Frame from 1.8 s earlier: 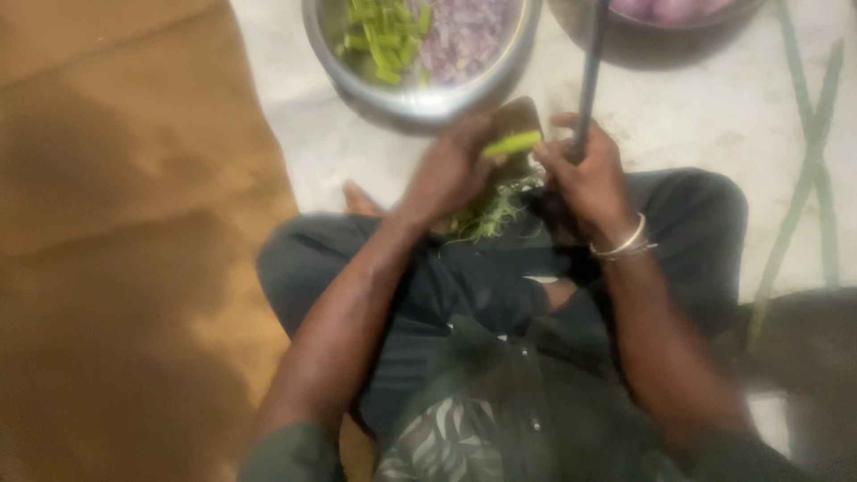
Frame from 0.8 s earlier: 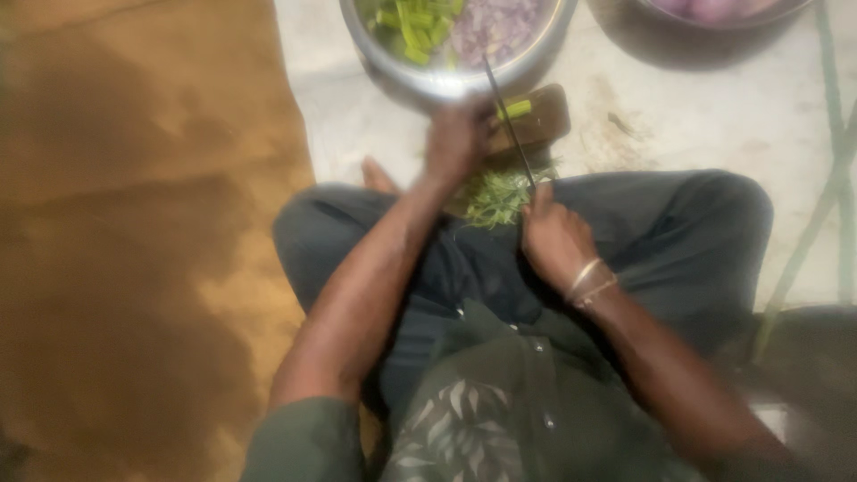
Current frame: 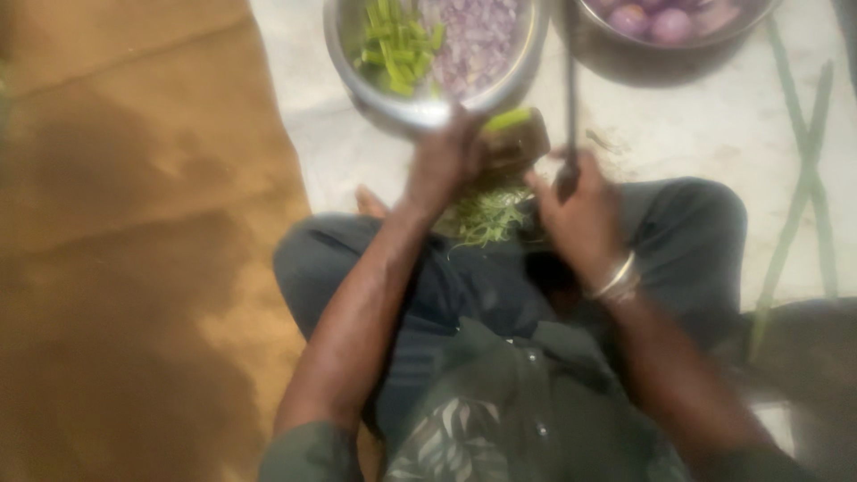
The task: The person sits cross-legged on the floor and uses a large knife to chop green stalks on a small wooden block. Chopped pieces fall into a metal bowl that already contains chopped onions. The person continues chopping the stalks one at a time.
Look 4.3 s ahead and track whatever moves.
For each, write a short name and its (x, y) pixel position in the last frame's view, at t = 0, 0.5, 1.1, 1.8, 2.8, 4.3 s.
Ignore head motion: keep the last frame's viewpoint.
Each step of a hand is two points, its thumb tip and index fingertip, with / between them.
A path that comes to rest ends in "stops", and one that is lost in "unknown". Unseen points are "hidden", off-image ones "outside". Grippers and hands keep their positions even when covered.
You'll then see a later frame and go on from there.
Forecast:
large knife: (572, 94) (568, 97) (515, 92) (557, 80) (550, 58) (491, 146)
green drumstick stalk: (501, 122) (515, 141) (407, 109) (449, 108) (506, 201) (488, 138)
left hand: (477, 139)/(485, 112) (505, 143)/(512, 138) (374, 82)/(381, 70) (472, 126)/(448, 92) (520, 215)/(505, 194) (476, 144)/(472, 134)
right hand: (528, 180)/(551, 161) (528, 147)/(522, 138) (501, 194)/(504, 183) (531, 170)/(538, 150) (532, 4)/outside (505, 226)/(520, 189)

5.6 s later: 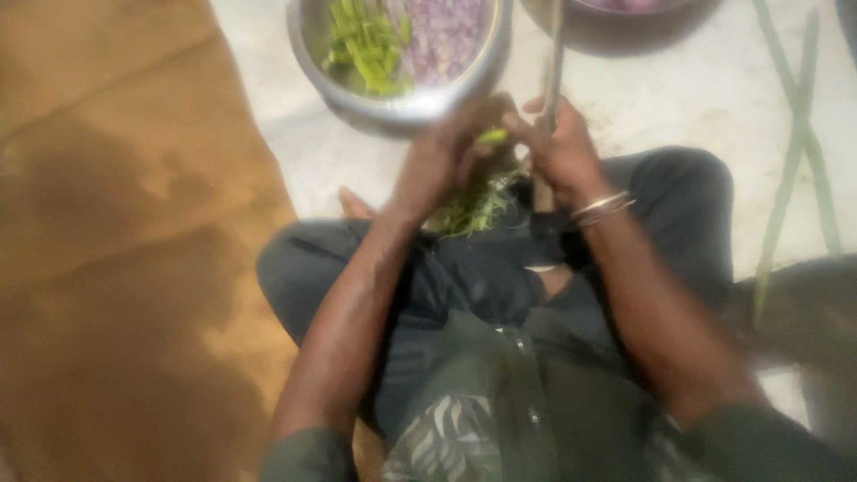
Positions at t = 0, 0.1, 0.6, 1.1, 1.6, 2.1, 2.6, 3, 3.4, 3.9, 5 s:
large knife: (552, 83) (543, 84) (462, 63) (493, 67) (596, 85) outside (498, 112) (473, 137) (475, 142) (515, 165) (490, 130)
green drumstick stalk: (489, 138) (493, 137) (425, 114) (462, 117) (482, 137) (509, 192) (454, 125) (447, 128) (450, 127) (456, 125) (390, 58)
left hand: (479, 145)/(490, 111) (487, 143)/(496, 112) (401, 76)/(419, 71) (470, 110)/(447, 89) (492, 147)/(492, 113) (516, 196)/(512, 182) (444, 137)/(437, 122) (440, 142)/(438, 121) (454, 129)/(452, 123) (454, 130)/(449, 125) (355, 28)/(392, 20)
right hand: (503, 123)/(520, 116) (511, 120)/(513, 115) (448, 139)/(458, 140) (492, 161)/(502, 148) (553, 116)/(551, 110) outside/(497, 0) (512, 185)/(523, 144) (497, 213)/(506, 170) (495, 215)/(507, 175) (499, 196)/(516, 163) (480, 204)/(489, 200)

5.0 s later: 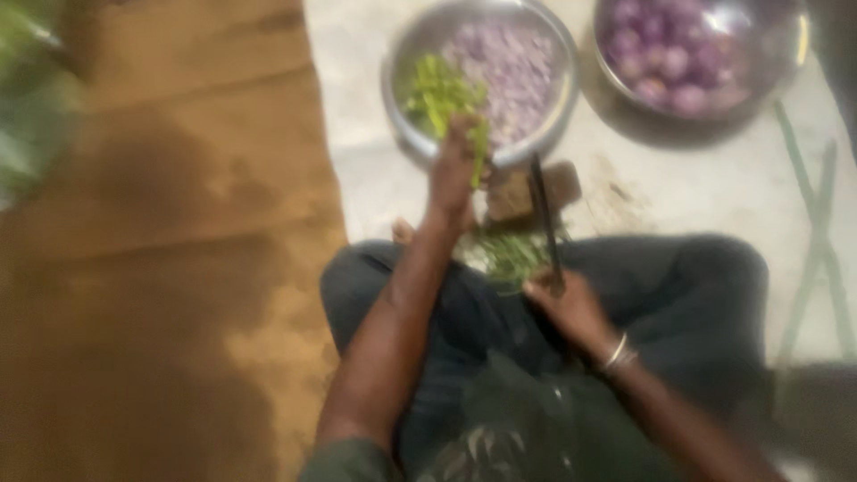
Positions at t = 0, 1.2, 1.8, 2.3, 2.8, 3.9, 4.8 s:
large knife: (545, 221) (525, 218) (518, 205) (601, 208) (607, 198) (629, 195) (642, 189)
green drumstick stalk: (478, 150) (526, 210) (528, 208) (549, 230) (541, 210) (558, 225) (520, 224)
left hand: (458, 125)/(484, 124) (510, 215)/(513, 204) (512, 213)/(514, 206) (535, 232)/(542, 218) (530, 195)/(535, 195) (550, 216)/(545, 236) (517, 191)/(525, 197)
right hand: (527, 283)/(533, 280) (536, 287)/(551, 251) (536, 276)/(548, 242) (564, 220)/(571, 217) (569, 232)/(565, 228) (558, 231)/(557, 229) (586, 229)/(605, 207)

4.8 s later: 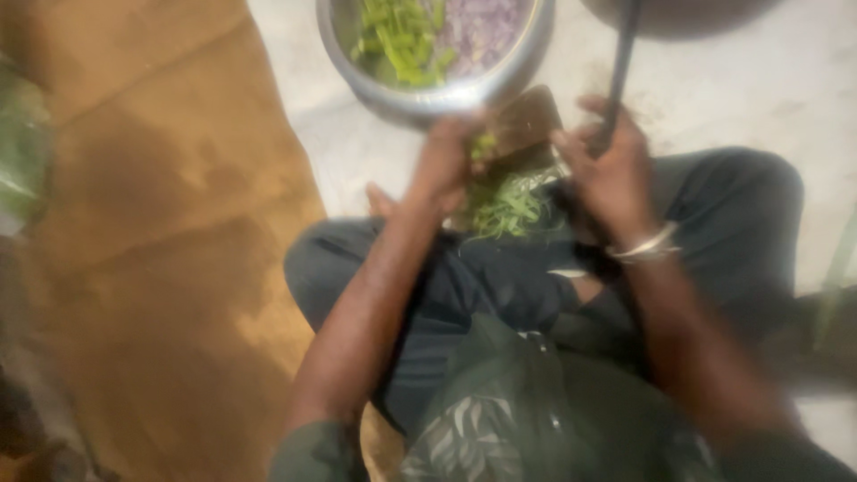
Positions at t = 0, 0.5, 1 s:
large knife: (620, 70) (582, 108) (595, 61)
green drumstick stalk: (482, 145) (410, 89) hidden
left hand: (469, 105)/(484, 108) (417, 99)/(392, 68) (460, 381)/(474, 384)
right hand: (554, 139)/(578, 103) (604, 168)/(608, 126) (626, 98)/(624, 76)

